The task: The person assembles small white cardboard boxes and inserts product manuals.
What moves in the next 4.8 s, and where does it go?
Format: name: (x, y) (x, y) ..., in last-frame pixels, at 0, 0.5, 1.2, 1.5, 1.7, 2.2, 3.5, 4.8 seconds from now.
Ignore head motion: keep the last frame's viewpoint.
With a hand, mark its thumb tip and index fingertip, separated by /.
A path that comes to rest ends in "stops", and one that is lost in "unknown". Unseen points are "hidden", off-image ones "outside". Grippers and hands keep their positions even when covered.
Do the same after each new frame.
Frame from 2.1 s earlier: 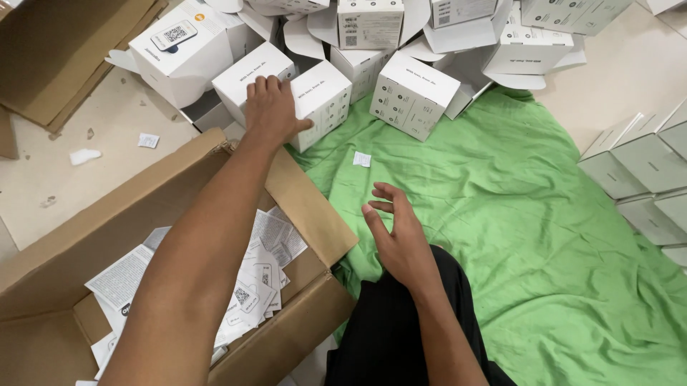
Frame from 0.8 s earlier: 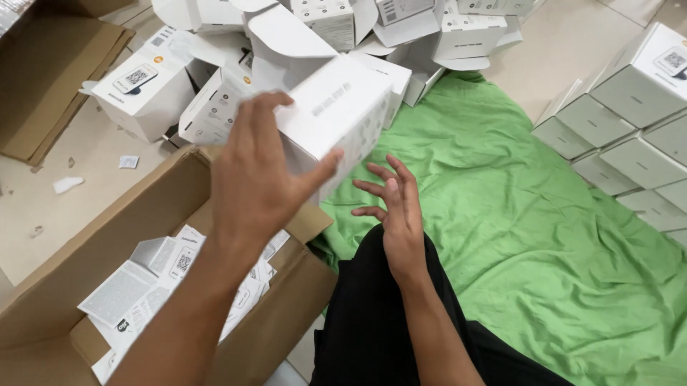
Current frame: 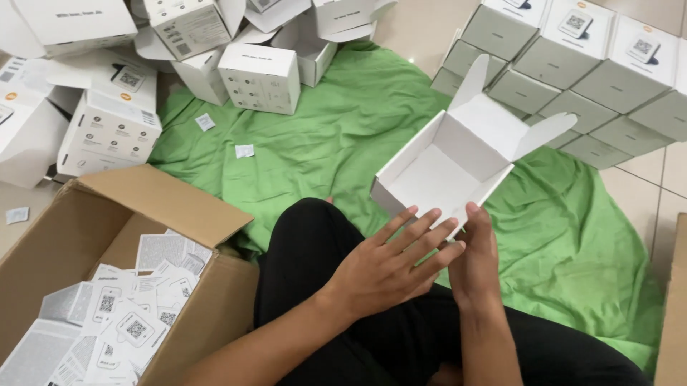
white cardboard box with hinged lid: (445, 172) (481, 207) (453, 216) (456, 217) (464, 211) stops
white QR code card: hidden hidden hidden hidden hidden hidden (106, 353) (226, 221)
left hand: (429, 264)/(452, 236) (461, 213)/(449, 197) (440, 221)/(430, 210) (442, 219)/(427, 200) (447, 215)/(431, 191) (415, 226)/(389, 178) (117, 366)/(63, 349) (88, 334)/(86, 322)
right hand: (478, 207)/(455, 195) (524, 230)/(512, 214) (493, 227)/(498, 226) (500, 223)/(512, 222) (510, 221)/(524, 212) (467, 203)/(470, 181) (153, 272)/(150, 254) (193, 248)/(200, 222)

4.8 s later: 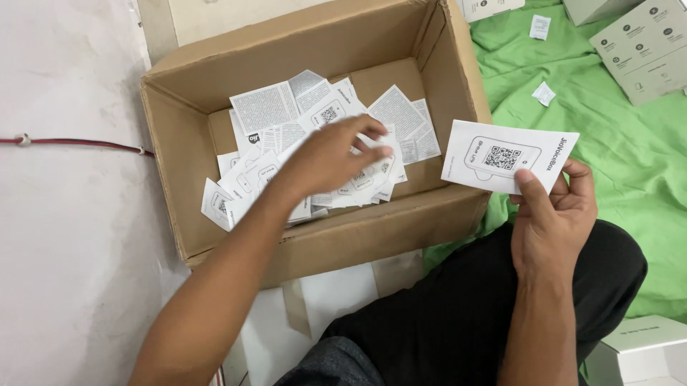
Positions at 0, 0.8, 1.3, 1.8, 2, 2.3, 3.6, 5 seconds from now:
white QR code card: (507, 159) (474, 172) (444, 165) (448, 146) (459, 147) (510, 178) outside hidden
Jio warranty booklet: (253, 142) (243, 134) (338, 100) (419, 183) (433, 187) (489, 195) outside outside
left hand: (382, 152)/(375, 137) (237, 121)/(228, 124) (316, 99)/(318, 99) (429, 162)/(440, 141) (450, 170)/(472, 123) (533, 163)/(558, 83) outside outside
right hand: (524, 173)/(553, 157) (490, 180)/(508, 167) (462, 168)/(474, 158) (488, 165)/(468, 154) (514, 170)/(481, 161) (534, 200)/(523, 184) outside outside

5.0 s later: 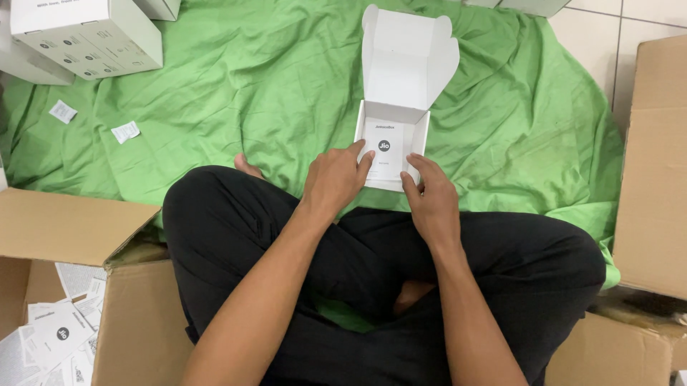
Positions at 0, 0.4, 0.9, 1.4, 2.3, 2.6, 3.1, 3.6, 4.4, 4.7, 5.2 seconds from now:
Jio warranty booklet: (383, 150) (392, 165) (392, 165) (392, 165) (392, 165) (392, 165) (392, 165) (392, 165) (392, 165) (392, 165) hidden
white cardboard tray insert: hidden hidden hidden outside outside outside outside (649, 307) (407, 166) (394, 147) (381, 152)
left hand: (372, 154)/(364, 143) (383, 151)/(379, 137) (443, 156)/(437, 132) outside outside outside outside (622, 363)/(638, 308) (386, 215)/(382, 182) (375, 184)/(369, 157) (357, 181)/(355, 156)
right hand: (403, 174)/(410, 156) (408, 169)/(418, 147) (486, 171)/(517, 135) outside outside outside outside outside/(682, 380) (469, 212)/(457, 203) (421, 183)/(431, 154) (398, 181)/(408, 157)

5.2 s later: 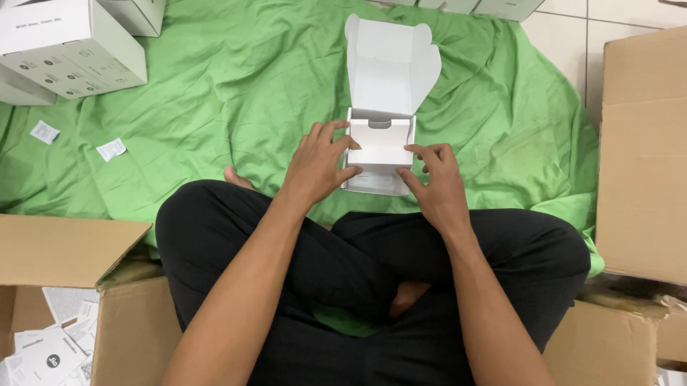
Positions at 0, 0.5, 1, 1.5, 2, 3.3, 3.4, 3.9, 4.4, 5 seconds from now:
left hand: (356, 173)/(354, 148) (356, 168)/(358, 138) (360, 170)/(356, 145) (386, 163)/(381, 116) (449, 168)/(450, 144) outside outside outside outside (665, 243)/(668, 237)
right hand: (398, 172)/(408, 147) (402, 171)/(407, 147) (400, 175)/(408, 149) (405, 162)/(425, 133) (454, 160)/(474, 126) outside outside outside outside outside

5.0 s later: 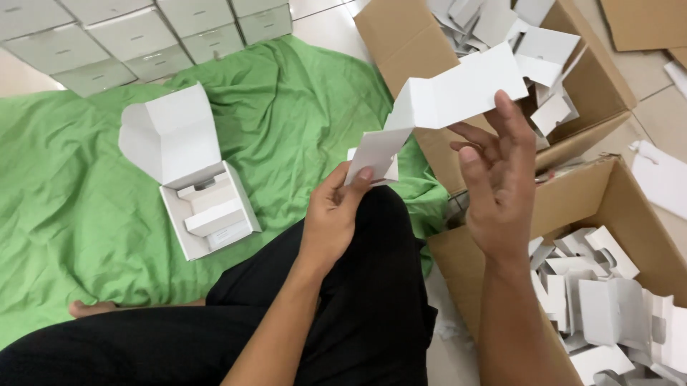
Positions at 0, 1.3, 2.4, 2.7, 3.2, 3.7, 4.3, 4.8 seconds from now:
folded white cardboard insert with hole: (429, 107) (168, 240) (164, 274) (172, 251) (160, 253) (155, 226) (156, 227) (147, 222)
left hand: (366, 173)/(378, 164) (163, 258)/(187, 241) (169, 293)/(164, 227) (170, 271)/(156, 224) (118, 232)/(153, 209) (112, 235)/(124, 208) (122, 231)/(131, 207) (97, 227)/(117, 209)
right hand: (470, 148)/(503, 100) (225, 274)/(204, 180) (239, 289)/(182, 219) (233, 262)/(185, 227) (232, 269)/(195, 244) (226, 221)/(218, 184) (212, 214)/(209, 181) (214, 209)/(209, 181)

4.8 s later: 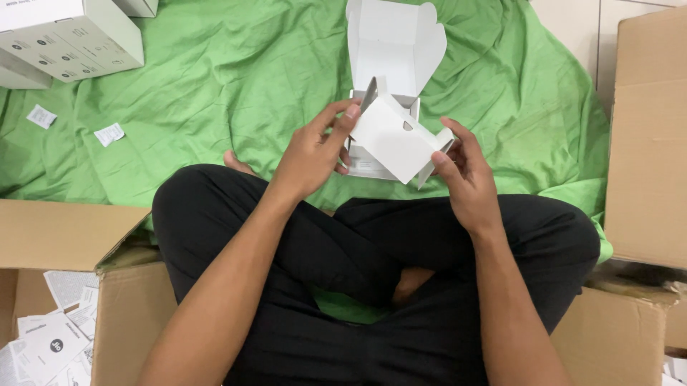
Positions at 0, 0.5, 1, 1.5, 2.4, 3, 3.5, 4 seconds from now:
folded white cardboard insert with hole: (399, 134) (404, 137) (401, 128) (391, 144) stops
left hand: (354, 111)/(358, 101) (355, 126)/(359, 70) (365, 143)/(361, 69) (355, 160)/(368, 91) (356, 162)/(361, 100) (356, 165)/(360, 98) (358, 162)/(361, 99) (369, 159)/(365, 104)
right hand: (437, 154)/(441, 123) (448, 160)/(456, 107) (438, 135)/(448, 92) (419, 167)/(425, 114) (421, 169)/(428, 112) stops

